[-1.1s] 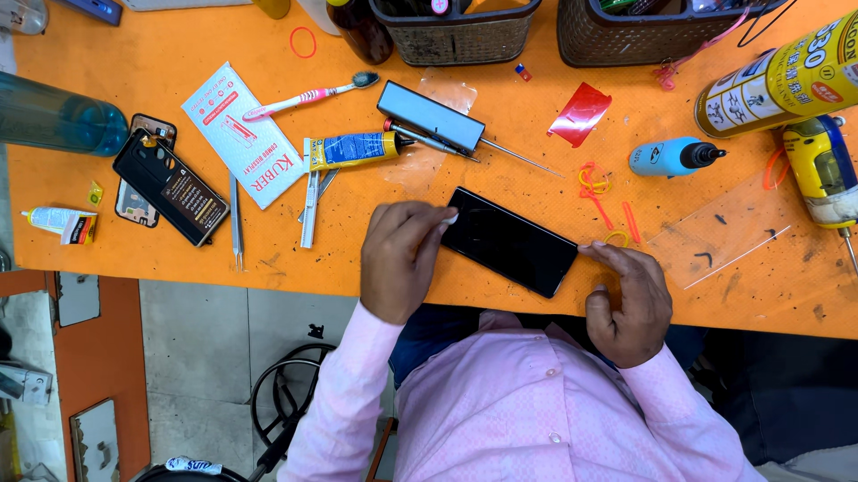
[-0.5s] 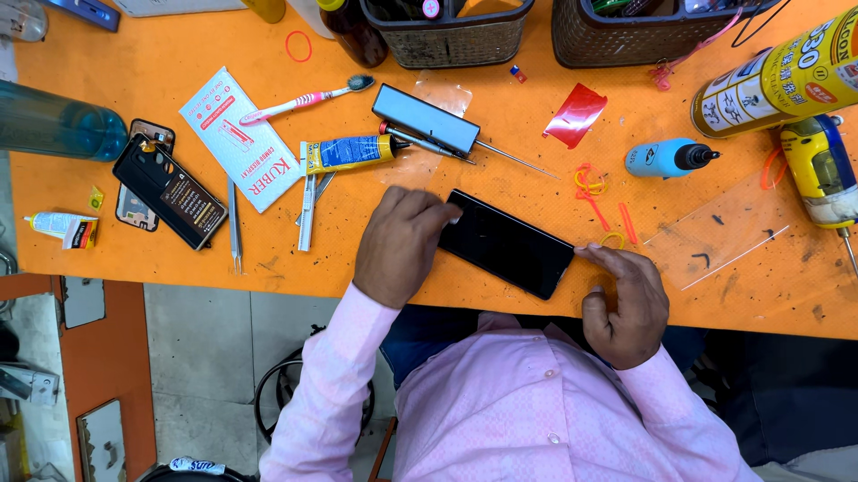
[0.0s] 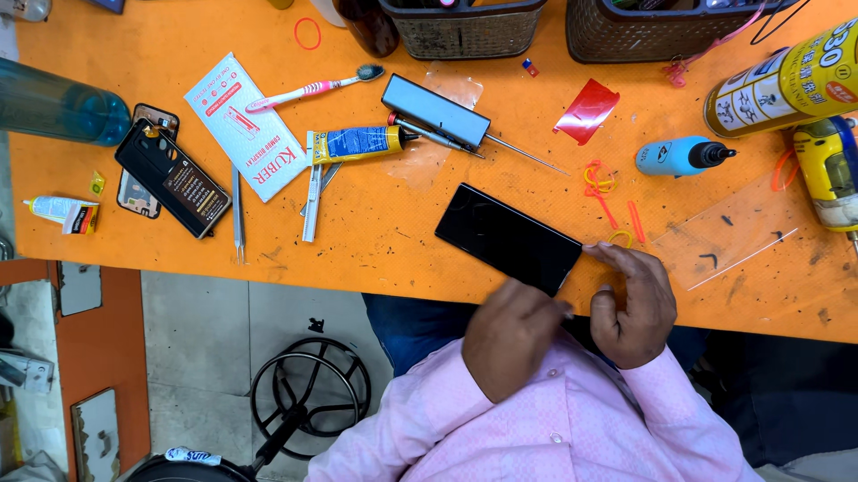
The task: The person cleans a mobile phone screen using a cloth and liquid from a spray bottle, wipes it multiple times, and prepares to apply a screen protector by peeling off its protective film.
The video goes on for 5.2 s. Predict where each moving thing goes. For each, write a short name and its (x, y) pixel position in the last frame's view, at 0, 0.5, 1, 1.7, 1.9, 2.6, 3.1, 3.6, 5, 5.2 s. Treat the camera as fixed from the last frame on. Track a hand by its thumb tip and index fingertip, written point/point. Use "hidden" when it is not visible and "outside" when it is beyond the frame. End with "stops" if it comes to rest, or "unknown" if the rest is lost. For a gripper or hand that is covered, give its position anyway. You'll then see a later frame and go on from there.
small white cleaning wipe: (568, 315) (444, 227) (582, 321) (527, 258) (512, 240) (522, 222) (575, 282) (630, 344) (459, 226) (515, 258)
left hand: (549, 325)/(563, 308) (446, 240)/(445, 224) (561, 329)/(575, 316) (561, 303)/(564, 288) (511, 259)/(511, 247) (520, 241)/(520, 226) (595, 292)/(600, 281) (620, 351)/(625, 339) (458, 240)/(458, 224) (511, 277)/(514, 258)
right hand: (612, 285)/(606, 246) (619, 285)/(613, 248) (618, 284)/(614, 248) (618, 285)/(613, 248) (619, 287)/(613, 251) (620, 287)/(616, 251) (629, 290)/(641, 258) (658, 345)/(662, 281) (613, 269)/(623, 252) (613, 268)/(623, 251)

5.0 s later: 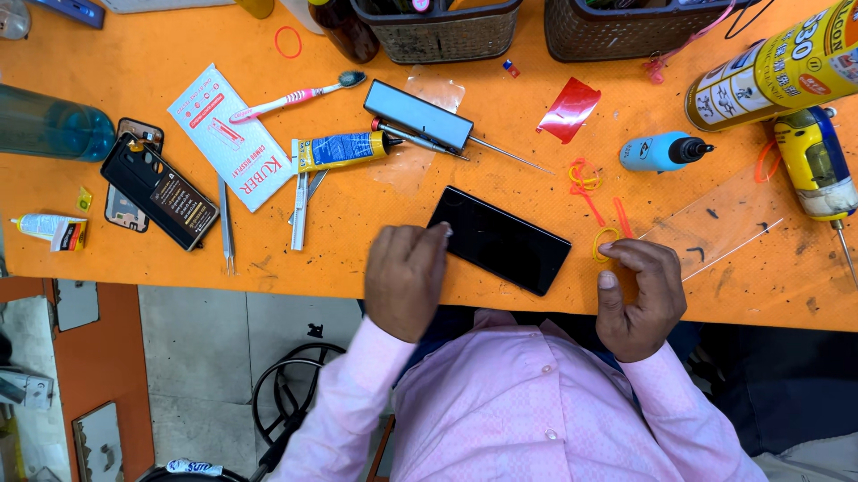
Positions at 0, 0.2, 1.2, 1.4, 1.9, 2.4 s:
small white cleaning wipe: (446, 229) (503, 259) (519, 301) (428, 233) (505, 267) (478, 231)
left hand: (446, 243)/(445, 227) (500, 278)/(502, 259) (506, 307)/(511, 292) (428, 248)/(426, 230) (504, 283)/(501, 264) (478, 246)/(473, 236)
right hand: (600, 267)/(610, 250) (600, 266)/(609, 249) (589, 286)/(595, 255) (582, 274)/(590, 249) (607, 267)/(603, 240) (604, 269)/(600, 241)

